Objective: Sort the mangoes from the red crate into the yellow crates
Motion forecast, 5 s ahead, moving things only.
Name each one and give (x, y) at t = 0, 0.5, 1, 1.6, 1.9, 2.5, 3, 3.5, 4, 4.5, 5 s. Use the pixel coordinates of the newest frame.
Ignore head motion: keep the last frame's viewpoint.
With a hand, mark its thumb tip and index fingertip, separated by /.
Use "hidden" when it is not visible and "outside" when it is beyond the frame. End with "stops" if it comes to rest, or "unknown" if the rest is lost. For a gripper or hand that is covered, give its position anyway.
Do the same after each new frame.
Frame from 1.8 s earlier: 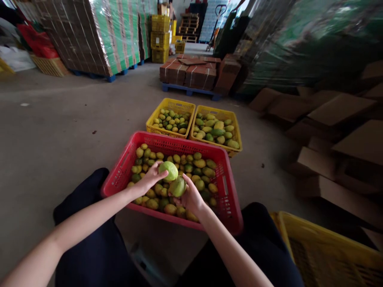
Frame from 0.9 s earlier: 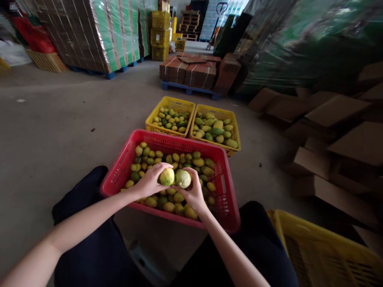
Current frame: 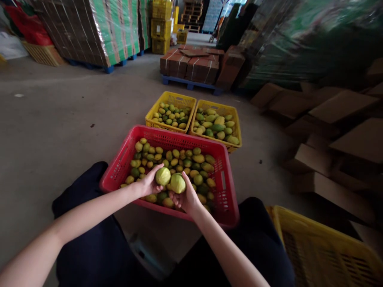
green-yellow ridged mango: (163, 176) (170, 167) (164, 171) (157, 175) (161, 181) (185, 174) (186, 173) (183, 176) (185, 182) (179, 194) (178, 197)
pale green oval mango: (178, 183) (185, 174) (184, 177) (183, 176) (176, 171) (167, 163) (168, 168) (160, 165) (151, 177) (159, 185) (157, 186)
left hand: (164, 164)/(167, 176) (167, 171)/(169, 154) (162, 159)/(170, 167) (159, 162)/(166, 168) (161, 169)/(169, 168) (169, 168)/(168, 158) (172, 180)/(171, 161) (159, 155)/(165, 159) (151, 164)/(158, 158) (156, 174)/(166, 168) (156, 173)/(163, 168)
right hand: (182, 172)/(170, 187) (179, 178)/(186, 168) (187, 170)/(184, 169) (185, 169)/(181, 168) (169, 180)/(178, 163) (175, 180)/(188, 165) (182, 178)/(191, 164) (189, 172)/(181, 168) (194, 171)/(184, 170) (191, 180)/(181, 178) (187, 181)/(181, 179)

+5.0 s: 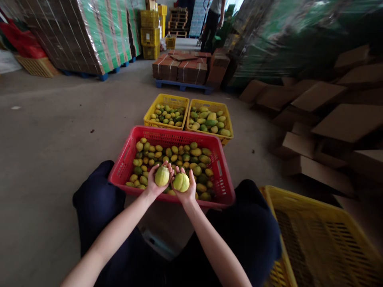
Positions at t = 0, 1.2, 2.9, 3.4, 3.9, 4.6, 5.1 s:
green-yellow ridged mango: (181, 183) (168, 111) hidden hidden hidden hidden hidden
left hand: (160, 166)/(166, 160) (152, 173)/(155, 169) (153, 163)/(154, 165) unknown
right hand: (188, 169)/(183, 169) (174, 137)/(170, 137) (189, 164)/(185, 165) (198, 162)/(197, 161) (195, 162)/(195, 161) (207, 158)/(199, 158) (198, 158)/(194, 160)

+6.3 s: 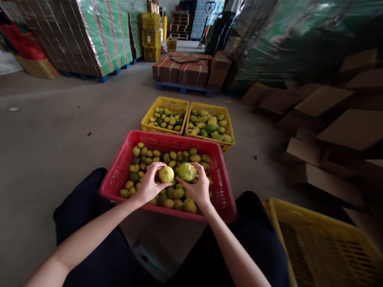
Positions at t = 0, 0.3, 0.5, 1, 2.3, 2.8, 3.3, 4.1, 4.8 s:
large bumpy yellow-green mango: (187, 172) (183, 176) (183, 177) (181, 178) (184, 178) (182, 175) (184, 181) (180, 182) (180, 184)
small yellow mango: (166, 174) (167, 176) (167, 176) (166, 172) (167, 174) (164, 170) (156, 175) (157, 176) (158, 178)
left hand: (171, 183)/(165, 167) (169, 182)/(168, 171) (169, 182)/(169, 171) (165, 169)/(166, 171) (167, 185)/(166, 167) (159, 168)/(165, 163) (155, 164)/(162, 165) (157, 166)/(159, 167) (156, 168)/(161, 170)
right hand: (179, 177)/(190, 165) (178, 180)/(184, 168) (179, 182)/(184, 169) (182, 172)/(182, 171) (175, 183)/(185, 168) (187, 171)/(184, 170) (188, 169)/(182, 171) (183, 173)/(177, 172) (183, 173)/(179, 174)

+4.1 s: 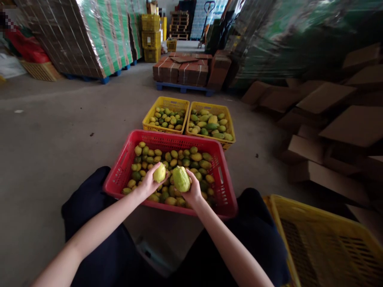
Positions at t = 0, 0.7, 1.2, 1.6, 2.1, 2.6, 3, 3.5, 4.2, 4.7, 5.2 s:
large bumpy yellow-green mango: (181, 179) (182, 181) (183, 179) (184, 179) (189, 167) (186, 170) (185, 171) (184, 171) (187, 182) (185, 183) (183, 182)
small yellow mango: (159, 173) (160, 176) (161, 175) (164, 174) (161, 164) (168, 172) (168, 171) (164, 168) (157, 179) (160, 181) (160, 178)
left hand: (159, 164)/(161, 165) (158, 166)/(163, 167) (158, 166)/(165, 167) (161, 168)/(169, 173) (165, 171)/(161, 157) (172, 180)/(173, 165) (171, 179)/(174, 163) (161, 163)/(170, 162) (155, 171)/(160, 162) (158, 173)/(162, 165) (160, 169)/(163, 166)
right hand: (184, 170)/(179, 169) (185, 171)/(180, 172) (184, 171)/(178, 171) (188, 173)/(181, 174) (184, 171)/(193, 160) (181, 177)/(189, 165) (181, 177)/(189, 165) (187, 172)/(189, 168) (193, 173)/(188, 167) (190, 173)/(186, 168) (188, 173)/(185, 170)

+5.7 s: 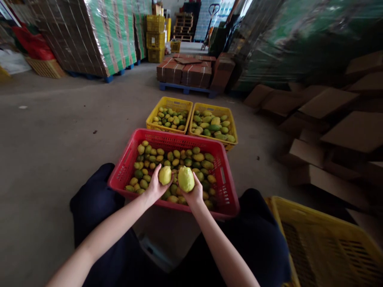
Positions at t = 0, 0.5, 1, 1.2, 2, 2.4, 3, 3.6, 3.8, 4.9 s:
small yellow mango: (165, 175) (165, 172) (167, 171) (167, 172) (172, 169) (173, 170) (166, 170) (164, 179) (159, 171) (171, 119)
left hand: (162, 166)/(166, 166) (164, 167)/(171, 165) (162, 167)/(172, 168) (162, 167)/(173, 170) (177, 176)/(176, 161) (176, 177)/(177, 161) (163, 163)/(172, 163) (164, 168)/(169, 167) (155, 160)/(160, 159) unknown
right hand: (191, 172)/(186, 170) (188, 172)/(181, 171) (191, 175)/(179, 175) (192, 174)/(181, 176) (182, 177)/(191, 165) (187, 178)/(192, 166) (193, 172)/(190, 168) (198, 171)/(188, 169) (198, 171)/(188, 169) (201, 170)/(193, 169)

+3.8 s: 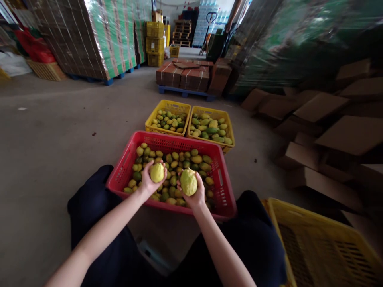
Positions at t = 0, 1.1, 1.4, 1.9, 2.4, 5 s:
large bumpy yellow-green mango: (189, 183) (191, 180) (183, 183) (192, 173) hidden (201, 131)
small yellow mango: (157, 172) (169, 121) hidden hidden hidden hidden
right hand: (195, 172)/(185, 171) (198, 171)/(191, 171) (189, 172)/(183, 174) (197, 162)/(193, 165) (200, 157)/(200, 157) (217, 166)/(209, 164)

